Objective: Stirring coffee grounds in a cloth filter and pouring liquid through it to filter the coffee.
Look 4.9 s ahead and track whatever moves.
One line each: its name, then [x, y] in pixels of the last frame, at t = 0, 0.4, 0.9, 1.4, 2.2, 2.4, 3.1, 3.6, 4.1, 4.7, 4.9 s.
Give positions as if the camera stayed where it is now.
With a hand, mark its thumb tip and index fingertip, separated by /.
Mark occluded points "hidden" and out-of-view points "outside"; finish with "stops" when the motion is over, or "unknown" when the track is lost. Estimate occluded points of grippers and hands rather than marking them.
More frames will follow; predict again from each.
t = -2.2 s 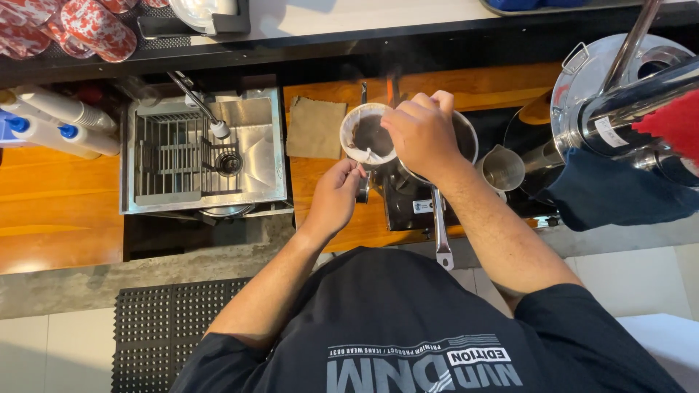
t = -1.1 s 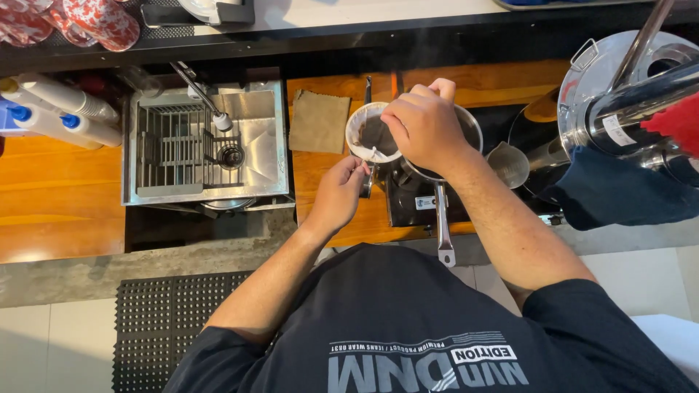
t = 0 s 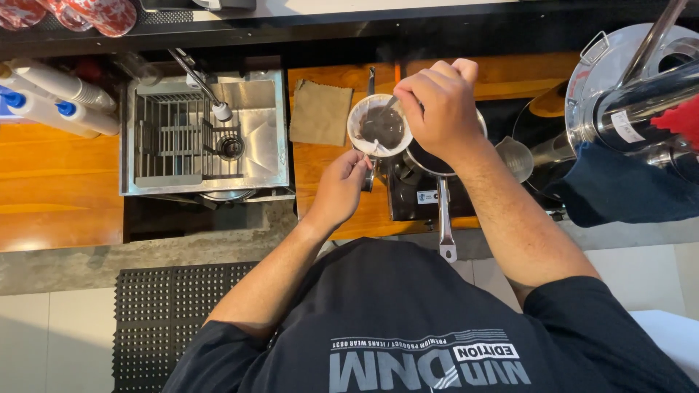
long metal spoon: [388, 107] [387, 106] [386, 105] [389, 104] [394, 102] [390, 101] hidden hidden [398, 111] [412, 114] [413, 115]
right hand: [399, 87]/[400, 100] [387, 109]/[396, 119] [395, 89]/[396, 103] [387, 113]/[395, 126] [408, 76]/[411, 93] [401, 81]/[403, 95] [386, 123]/[403, 140] [388, 111]/[404, 138] [404, 88]/[406, 112] [441, 76]/[437, 84] [447, 77]/[442, 89]

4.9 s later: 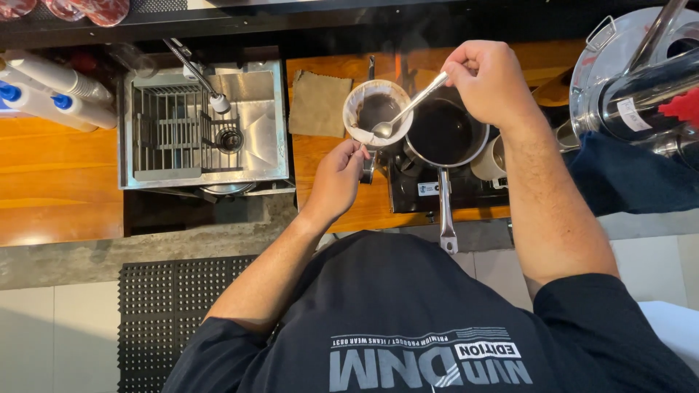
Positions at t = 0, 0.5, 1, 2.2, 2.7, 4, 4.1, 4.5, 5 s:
long metal spoon: [413, 104] [419, 98] [422, 111] [488, 113] [467, 166] [471, 150] [476, 142] [477, 110] [418, 111]
right hand: [448, 64]/[442, 76] [462, 63]/[456, 73] [466, 78]/[461, 86] [532, 124]/[529, 124] [480, 190]/[482, 191] [485, 183]/[486, 180] [487, 178]/[489, 174] [490, 149]/[490, 146] [460, 112]/[456, 110]

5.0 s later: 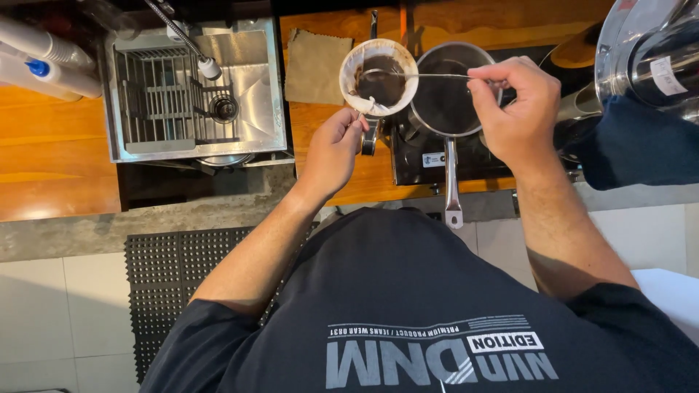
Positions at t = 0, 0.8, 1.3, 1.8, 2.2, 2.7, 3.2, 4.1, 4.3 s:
long metal spoon: [426, 75] [405, 62] [390, 53] hidden hidden hidden hidden [385, 49] [384, 54]
right hand: [473, 77]/[469, 75] [389, 62]/[398, 75] [412, 17]/[416, 24] [393, 51]/[404, 63] [379, 69]/[395, 78] [389, 55]/[400, 61] [385, 44]/[404, 42] [394, 32]/[410, 37] [391, 38]/[408, 47]

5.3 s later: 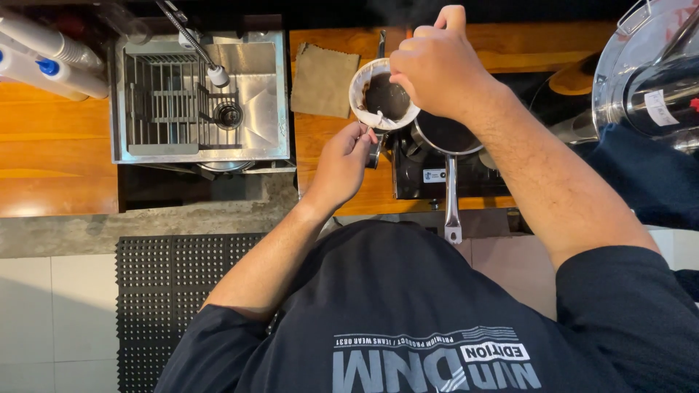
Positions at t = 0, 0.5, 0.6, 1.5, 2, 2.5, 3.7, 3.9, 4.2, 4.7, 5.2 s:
long metal spoon: hidden hidden [388, 78] hidden hidden hidden [398, 77] [392, 74] [394, 79] [398, 90] [399, 89]
right hand: [392, 75]/[409, 80] [397, 64]/[411, 76] [395, 61]/[411, 70] [392, 89]/[413, 96] [392, 67]/[409, 71] [388, 96]/[411, 104] [403, 58]/[426, 73] [395, 62]/[416, 71] [390, 92]/[410, 99] [410, 57]/[422, 76] [387, 82]/[410, 86]

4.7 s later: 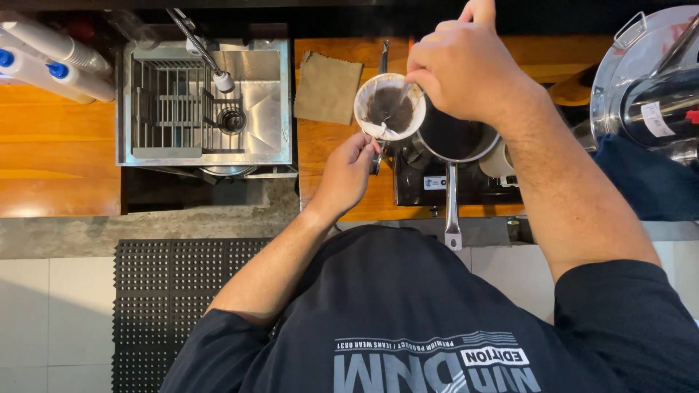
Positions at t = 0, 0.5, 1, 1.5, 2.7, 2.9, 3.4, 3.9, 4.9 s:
right hand: [412, 67]/[423, 85] [389, 91]/[412, 95] [391, 98]/[414, 112] [410, 71]/[420, 90] [385, 100]/[406, 107] [383, 81]/[405, 88] [387, 82]/[407, 89] [392, 91]/[409, 101] [392, 87]/[410, 96]

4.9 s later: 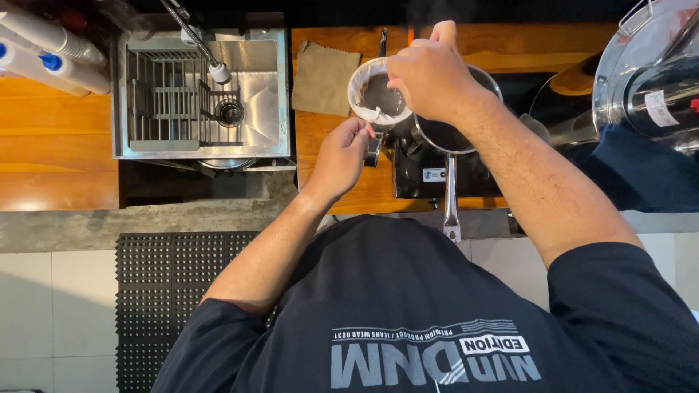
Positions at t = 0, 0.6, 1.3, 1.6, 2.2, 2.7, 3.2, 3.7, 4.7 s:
left hand: [363, 131]/[371, 143] [364, 131]/[371, 144] [365, 132]/[372, 145] [365, 131]/[372, 144] [364, 132]/[372, 145] [365, 131]/[372, 144] [365, 132]/[372, 145] [365, 133]/[373, 146] [349, 119]/[360, 132]
right hand: [390, 76]/[409, 86] [393, 74]/[410, 82] [392, 73]/[408, 83] [391, 73]/[410, 85] [390, 75]/[409, 88] [393, 62]/[408, 69] [394, 66]/[409, 77] [393, 73]/[407, 82] [391, 63]/[404, 74]

